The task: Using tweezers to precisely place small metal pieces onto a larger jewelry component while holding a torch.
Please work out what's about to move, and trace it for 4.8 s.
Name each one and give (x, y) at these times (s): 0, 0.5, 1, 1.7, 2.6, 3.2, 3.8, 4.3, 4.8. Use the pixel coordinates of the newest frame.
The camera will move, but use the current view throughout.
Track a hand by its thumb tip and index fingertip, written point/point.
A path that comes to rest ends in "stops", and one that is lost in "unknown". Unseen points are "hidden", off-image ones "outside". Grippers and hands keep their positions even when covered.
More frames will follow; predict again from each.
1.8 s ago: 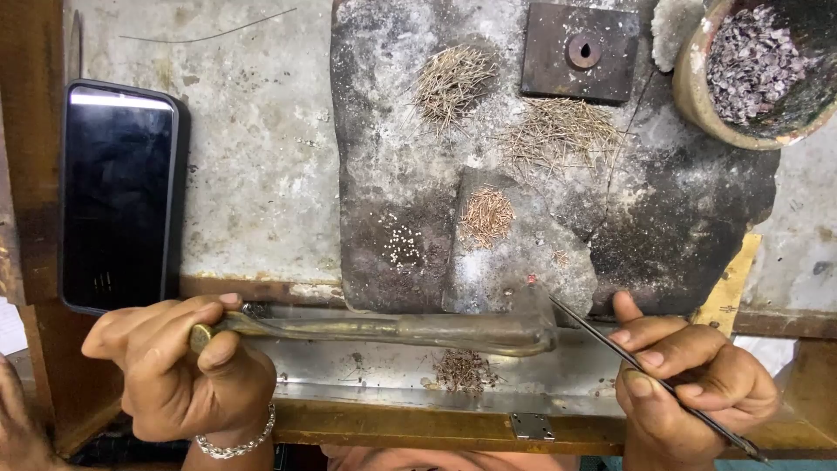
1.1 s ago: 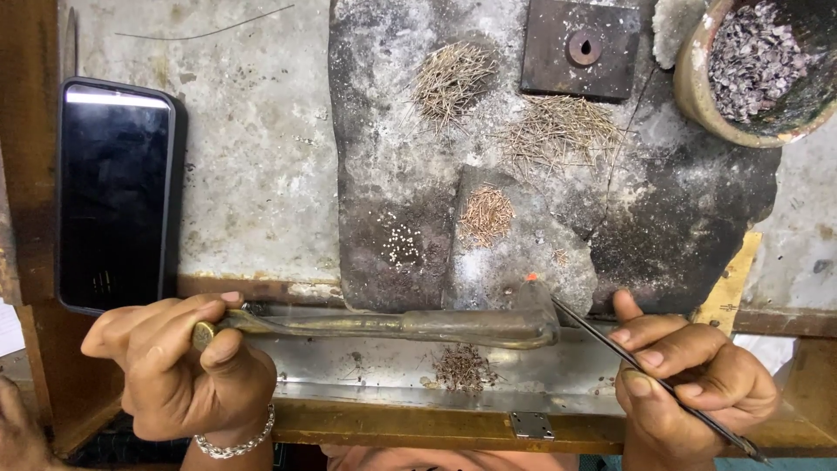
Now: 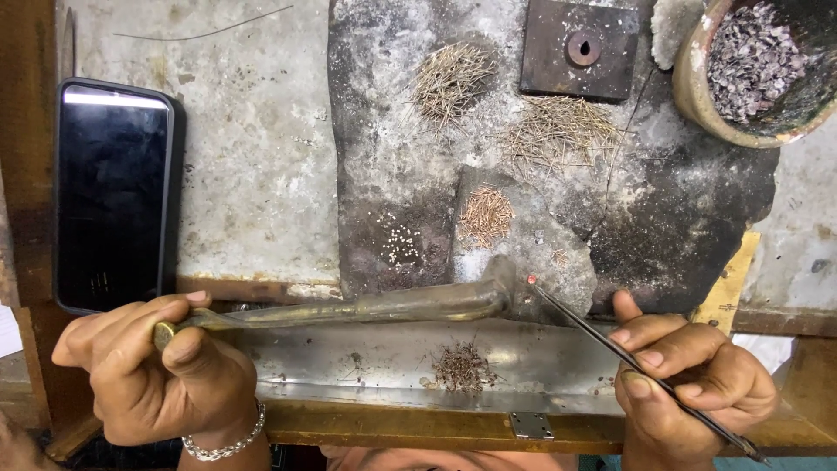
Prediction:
brass gas torch: (343, 311) (347, 311) (348, 309) (349, 310) (390, 314) (386, 314) (376, 312) (358, 307) (353, 306)
long steel tweezers: (650, 373) (665, 373) (658, 347) (617, 365) (638, 364) (667, 372) (670, 369) (674, 363) (644, 372)
tiny copper-colored metal cap: (532, 279) (558, 288) (540, 235) (538, 242) stops
left hand: (183, 337)/(176, 319) (186, 337)/(181, 322) (185, 333)/(181, 319) (178, 340)/(178, 320) (228, 335)/(222, 308) (230, 334)/(221, 308) (222, 333)/(210, 314) (194, 335)/(190, 313) (187, 341)/(182, 322)
right hand: (636, 384)/(680, 397) (649, 375)/(701, 389) (636, 349)/(686, 371) (600, 386)/(656, 401) (637, 385)/(687, 407) (632, 367)/(692, 381) (643, 372)/(701, 377) (678, 368)/(741, 415) (634, 372)/(667, 442)

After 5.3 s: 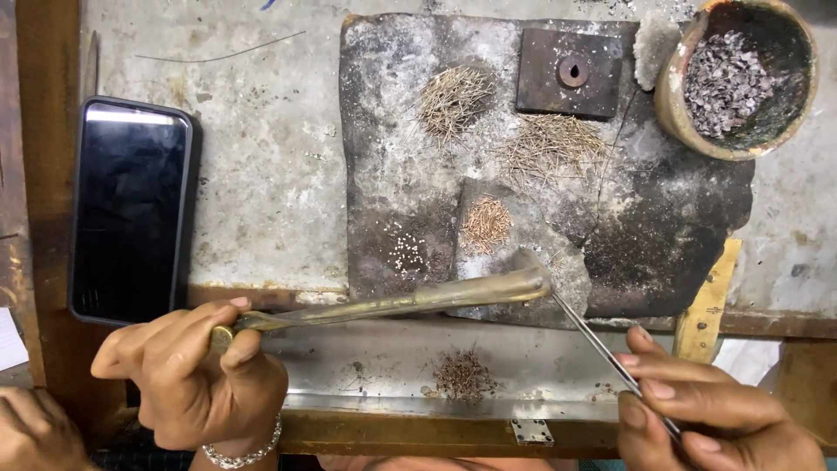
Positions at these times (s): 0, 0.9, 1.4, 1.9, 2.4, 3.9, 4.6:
brass gas torch: (386, 305) (389, 327) (365, 316) (384, 320) (391, 320) (358, 315) (336, 302)
long steel tweezers: (632, 382) (667, 376) (651, 363) (647, 361) (648, 363) (642, 362) (654, 362)
left hand: (240, 336)/(225, 319) (235, 343)/(223, 317) (217, 336)/(206, 320) (235, 336)/(224, 314) (241, 331)/(229, 312) (200, 335)/(193, 320) (189, 331)/(181, 322)
right hand: (675, 452)/(687, 437) (642, 375)/(688, 392) (637, 371)/(683, 385) (634, 370)/(680, 385) (635, 369)/(678, 386) (635, 370)/(675, 385) (648, 371)/(694, 387)

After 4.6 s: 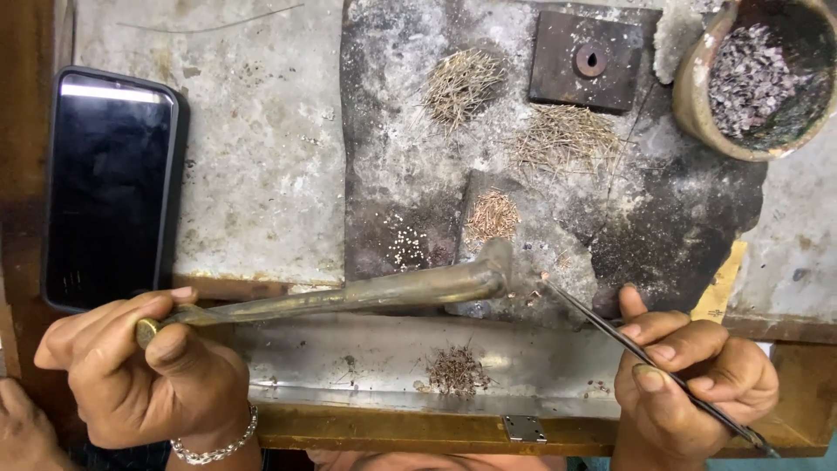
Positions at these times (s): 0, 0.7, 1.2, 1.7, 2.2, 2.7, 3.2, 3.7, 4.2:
brass gas torch: (330, 300) (337, 290) (338, 288) (345, 298) (370, 317) (374, 313) (363, 307) (343, 307) (339, 308)
long steel tweezers: (655, 365) (676, 380) (669, 374) (659, 360) (665, 376) (666, 373) (660, 368) (676, 393) (661, 399)
left hand: (169, 331)/(161, 319) (181, 333)/(166, 320) (180, 331)/(168, 317) (182, 339)/(172, 318) (214, 338)/(199, 314) (213, 335)/(202, 315) (197, 335)/(188, 311) (175, 343)/(170, 325) (173, 348)/(166, 328)
right hand: (648, 374)/(696, 391) (661, 383)/(715, 395) (649, 371)/(700, 390) (635, 367)/(684, 374) (632, 371)/(679, 384) (633, 362)/(685, 379) (634, 367)/(683, 380) (662, 393)/(710, 405) (636, 393)/(688, 415)

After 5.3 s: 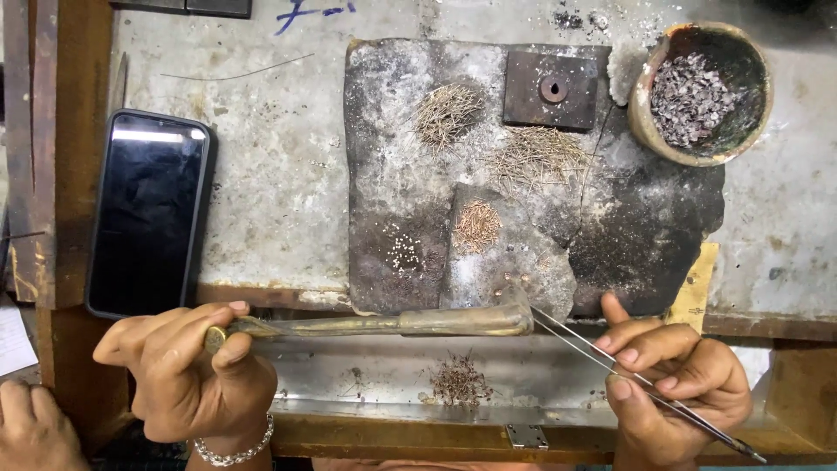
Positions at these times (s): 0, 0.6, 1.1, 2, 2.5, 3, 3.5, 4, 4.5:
brass gas torch: (373, 324) (366, 325) (357, 323) (355, 326) (354, 327) (350, 329) (350, 329) (363, 332) (392, 331)
long steel tweezers: (647, 385) (644, 379) (639, 377) (642, 369) (643, 369) (641, 367) (640, 367) (643, 373) (646, 371)
left hand: (237, 335)/(228, 316) (222, 339)/(215, 319) (211, 346)/(205, 323) (209, 343)/(203, 324) (209, 344)/(203, 322) (201, 346)/(198, 323) (205, 345)/(197, 323) (223, 339)/(214, 325) (256, 334)/(245, 312)

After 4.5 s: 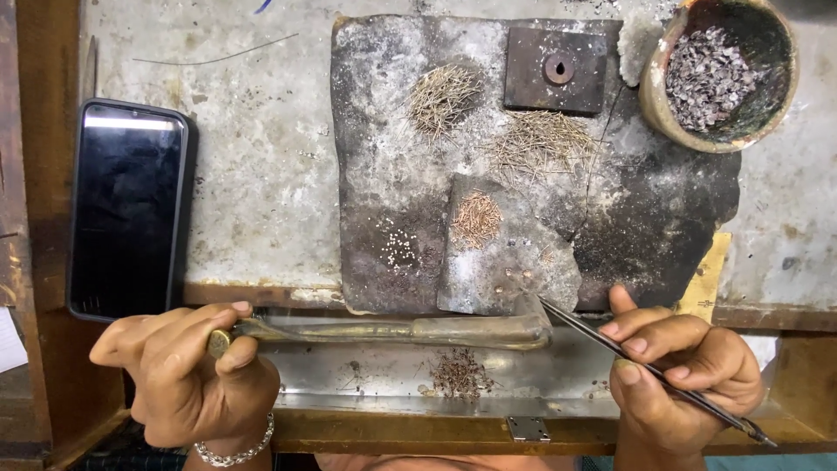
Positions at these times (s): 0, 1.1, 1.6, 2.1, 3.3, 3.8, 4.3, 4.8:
brass gas torch: (386, 332) (332, 321) (329, 311) (332, 305) (323, 306) stops
long steel tweezers: (653, 370) (655, 378) (733, 269) (726, 223) (739, 234) (696, 255) (700, 294) (689, 290)
thin short metal pin: hidden hidden hidden hidden (556, 186) (520, 218) (520, 239) (512, 231)
left hand: (240, 341)/(230, 316) (180, 346)/(176, 328) (173, 345)/(171, 328) (177, 335)/(177, 323) (157, 345)/(155, 330) stops
right hand: (625, 367)/(674, 380) (634, 384)/(681, 392) (708, 263)/(763, 264) (690, 203)/(744, 206) (708, 219)/(785, 216) (666, 241)/(737, 240) (668, 270)/(719, 291) (659, 262)/(717, 293)

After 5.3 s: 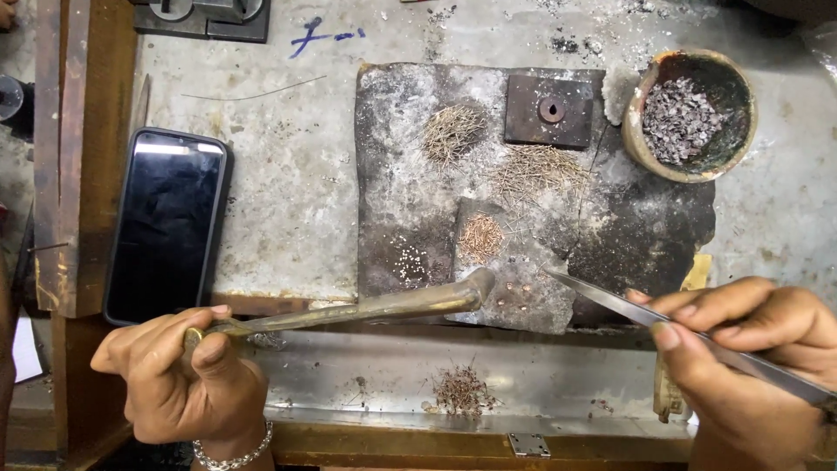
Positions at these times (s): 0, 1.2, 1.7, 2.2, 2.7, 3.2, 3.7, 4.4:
brass gas torch: (348, 313) (375, 319) (373, 326) (374, 326) (371, 327) (372, 327) (372, 325) (353, 323)
long steel tweezers: (693, 339) (623, 348) stops
thin short metal pin: (541, 270) (523, 277) (514, 284) stops
left hand: (207, 338)/(201, 326) (247, 326)/(238, 308) (241, 334)/(235, 316) (242, 333)/(237, 315) (236, 332)/(234, 317) (240, 331)/(236, 319) (242, 331)/(235, 316) (219, 334)/(211, 321)
right hand: (661, 332)/(731, 345) (611, 356)/(655, 369) (605, 357)/(649, 364) stops

